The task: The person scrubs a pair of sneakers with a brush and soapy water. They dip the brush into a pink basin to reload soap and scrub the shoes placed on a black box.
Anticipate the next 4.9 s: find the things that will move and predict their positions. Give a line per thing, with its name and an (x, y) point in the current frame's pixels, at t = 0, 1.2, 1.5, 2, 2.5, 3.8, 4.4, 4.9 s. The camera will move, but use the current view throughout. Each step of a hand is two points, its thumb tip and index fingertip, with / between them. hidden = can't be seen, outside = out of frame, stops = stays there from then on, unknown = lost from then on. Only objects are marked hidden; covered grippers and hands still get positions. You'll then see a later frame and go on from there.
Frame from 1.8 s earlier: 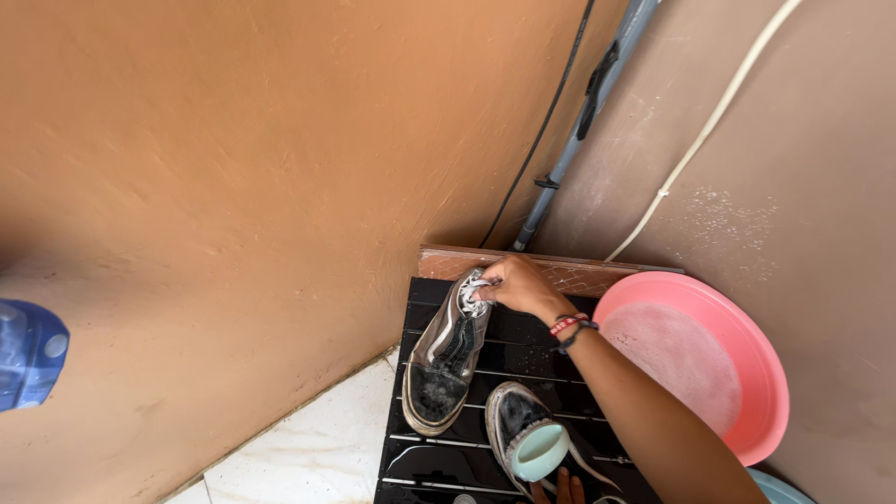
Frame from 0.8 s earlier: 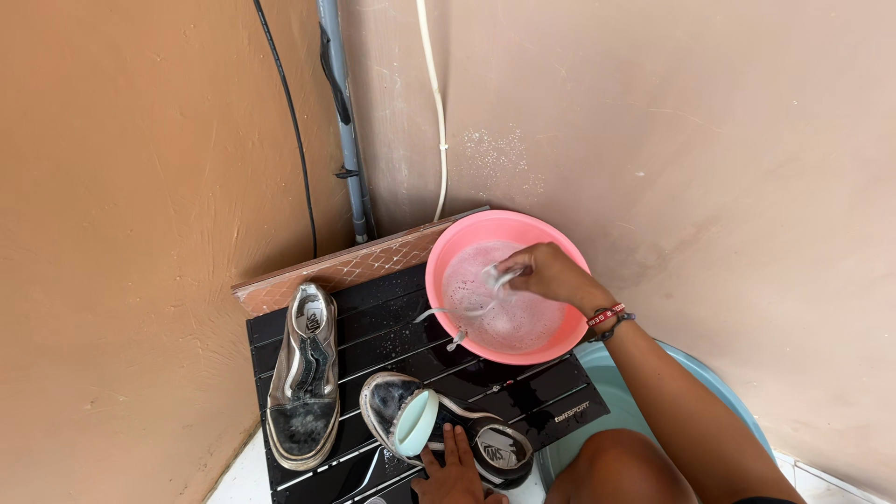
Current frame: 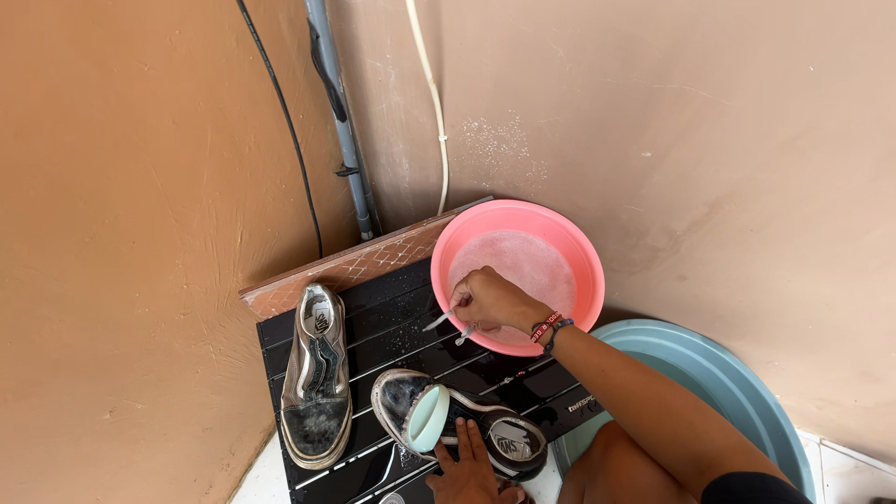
white shoelaces: (459, 311) (482, 301) (486, 311) (495, 321) (485, 310) (473, 306) (479, 299) (473, 306)
right hand: (468, 307)/(462, 322) (497, 301)/(491, 310) (508, 311)/(467, 302) (510, 314)/(491, 318) (488, 335)/(469, 290) (467, 317)/(456, 291) (505, 290)/(490, 300) (489, 312)/(475, 313)

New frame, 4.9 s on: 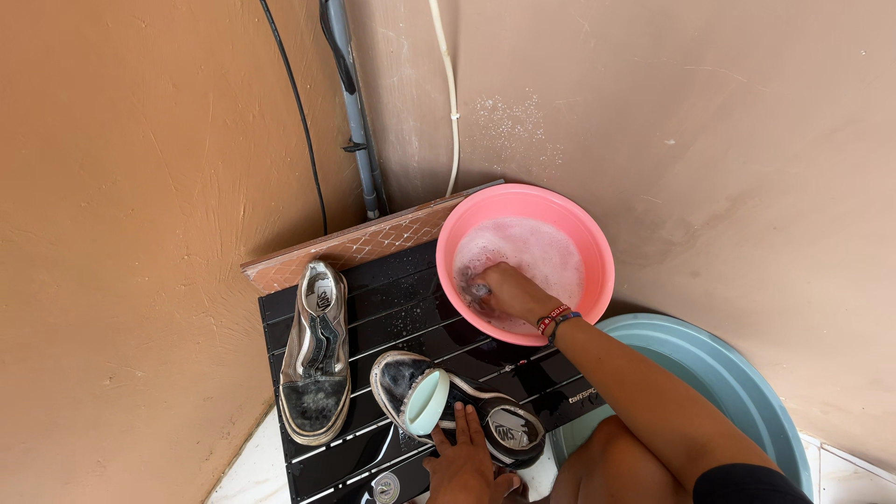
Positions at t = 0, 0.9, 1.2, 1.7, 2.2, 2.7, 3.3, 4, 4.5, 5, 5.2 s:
light blue scrub brush: (427, 402) (415, 400) (410, 423) (386, 365) (405, 398) (412, 365) (423, 396) (415, 383) (428, 416) (428, 404) (414, 354)
left hand: (518, 480)/(466, 410) (524, 495)/(484, 404) (521, 501)/(483, 408) (527, 501)/(481, 400) (522, 503)/(481, 403) (519, 493)/(482, 402) (551, 482)/(490, 403) (552, 490)/(489, 399) stops
right hand: (493, 298)/(479, 299) (406, 414)/(409, 421) (411, 450)/(423, 438) (381, 388)/(399, 376) (405, 428)/(403, 417) (402, 386)/(416, 372) (416, 414)/(426, 405) (406, 412)/(411, 400) (426, 446)/(430, 436) (427, 436)/(445, 418) (409, 388)/(418, 373)

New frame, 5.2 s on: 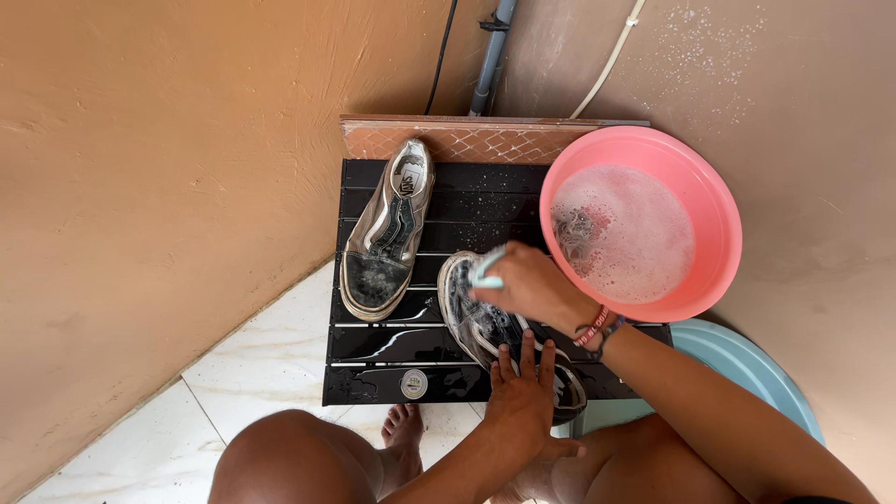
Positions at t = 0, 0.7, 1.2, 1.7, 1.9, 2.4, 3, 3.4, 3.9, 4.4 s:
light blue scrub brush: (486, 272) (478, 265) (476, 264) (477, 274) (473, 303) (467, 296) (475, 277) (466, 284) (462, 281) (460, 317)
left hand: (581, 456)/(548, 343) (568, 431)/(545, 343) (568, 435)/(539, 357) (565, 398)/(540, 359) (581, 451)/(541, 351) (524, 435)/(531, 371) (488, 384)/(526, 370) (456, 431)/(516, 357) (471, 435)/(515, 358) (480, 442)/(515, 357)
right hand: (473, 302)/(484, 292) (456, 281)/(505, 285) (457, 279)/(501, 283) (461, 283)/(487, 295) (460, 324)/(480, 325) (465, 315)/(494, 309) (468, 286)/(489, 283) (457, 294)/(478, 293) (449, 299)/(460, 290) (457, 331)/(476, 334)

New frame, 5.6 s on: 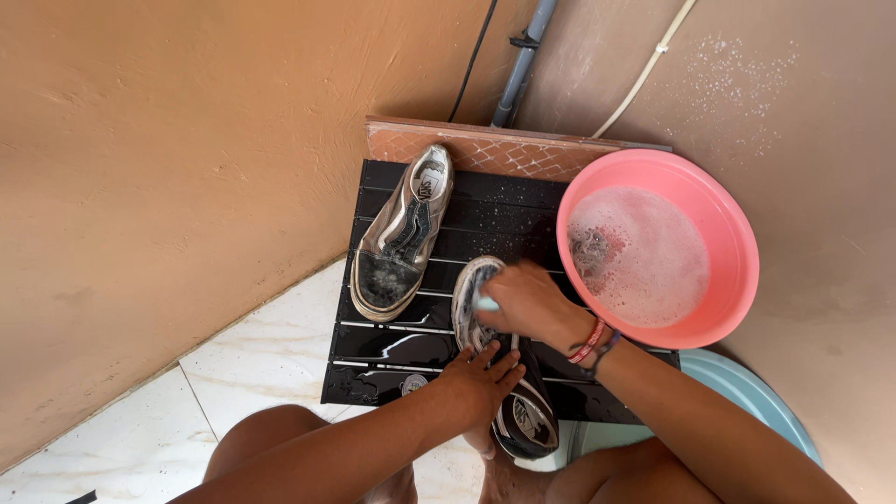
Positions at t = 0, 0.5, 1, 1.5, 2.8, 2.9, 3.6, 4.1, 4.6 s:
light blue scrub brush: (486, 298) (482, 284) (474, 327) (480, 281) (501, 300) (503, 291) (492, 279) (476, 311) (479, 266)
right hand: (478, 311)/(503, 315) (474, 316)/(488, 309) (470, 352)/(472, 344) (479, 317)/(491, 310) (500, 325)/(512, 313) (505, 311)/(521, 303) (483, 312)/(492, 299) (463, 334)/(464, 324) (463, 275)/(490, 277)

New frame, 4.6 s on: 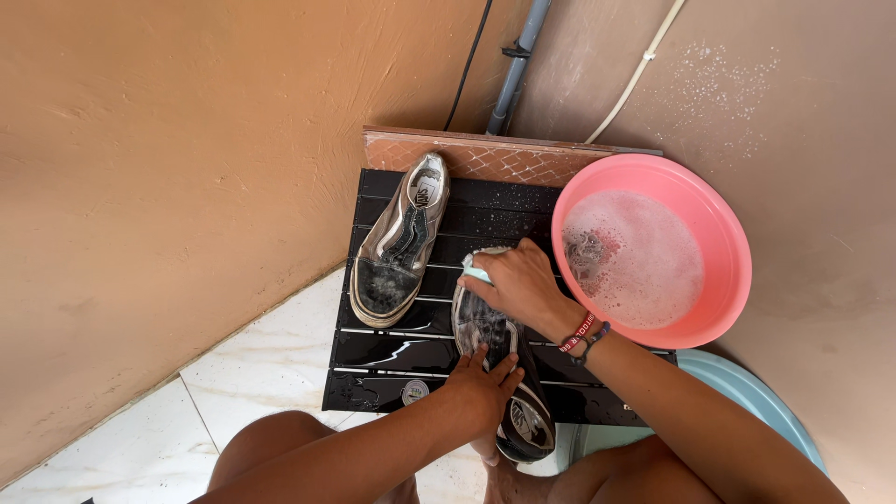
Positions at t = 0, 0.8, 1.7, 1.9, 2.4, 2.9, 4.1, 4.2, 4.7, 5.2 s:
light blue scrub brush: (476, 270) (482, 298) (625, 256) (624, 258) (537, 270) (476, 312) (475, 296) (475, 285) (473, 310) (455, 317)
left hand: (494, 469)/(523, 372) (497, 468)/(523, 372) (505, 378)/(528, 341) (515, 382)/(531, 343) (504, 419)/(519, 355) (487, 433)/(517, 356) (502, 409)/(517, 355) (490, 424)/(517, 354) stops
right hand: (461, 279)/(487, 281) (472, 315)/(499, 313) (620, 252)/(628, 256) (616, 253)/(625, 256) (521, 283)/(518, 276) (471, 329)/(490, 325) (460, 307)/(479, 316) (465, 287)/(497, 302) (466, 322)/(489, 331) (443, 331)/(463, 339)

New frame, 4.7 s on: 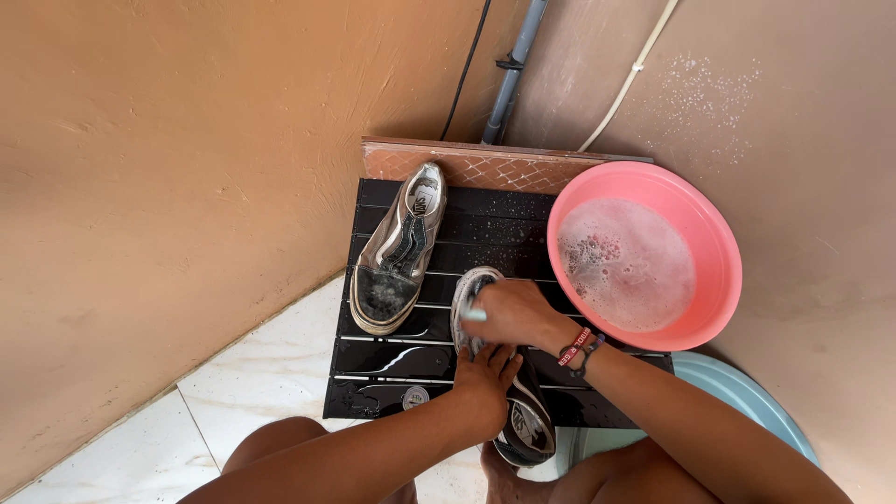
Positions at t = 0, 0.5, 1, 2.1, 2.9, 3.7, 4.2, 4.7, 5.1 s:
light blue scrub brush: (473, 314) (456, 321) (461, 282) (479, 289) (496, 302) (491, 315) (505, 292) (507, 301) (484, 313)
left hand: (491, 431)/(518, 357) (495, 429)/(517, 354) (492, 420)/(517, 354) (490, 428)/(519, 356) (493, 415)/(519, 357) (506, 407)/(518, 356) (512, 399)/(522, 363) (463, 290)/(465, 294) (467, 288)/(476, 267)
right hand: (467, 325)/(490, 334) (445, 335)/(465, 342) (448, 286)/(471, 306) (467, 293)/(500, 300) (483, 318)/(509, 323) (482, 333)/(515, 329) (486, 290)/(508, 315) (493, 306)/(501, 314) (473, 329)/(487, 324)

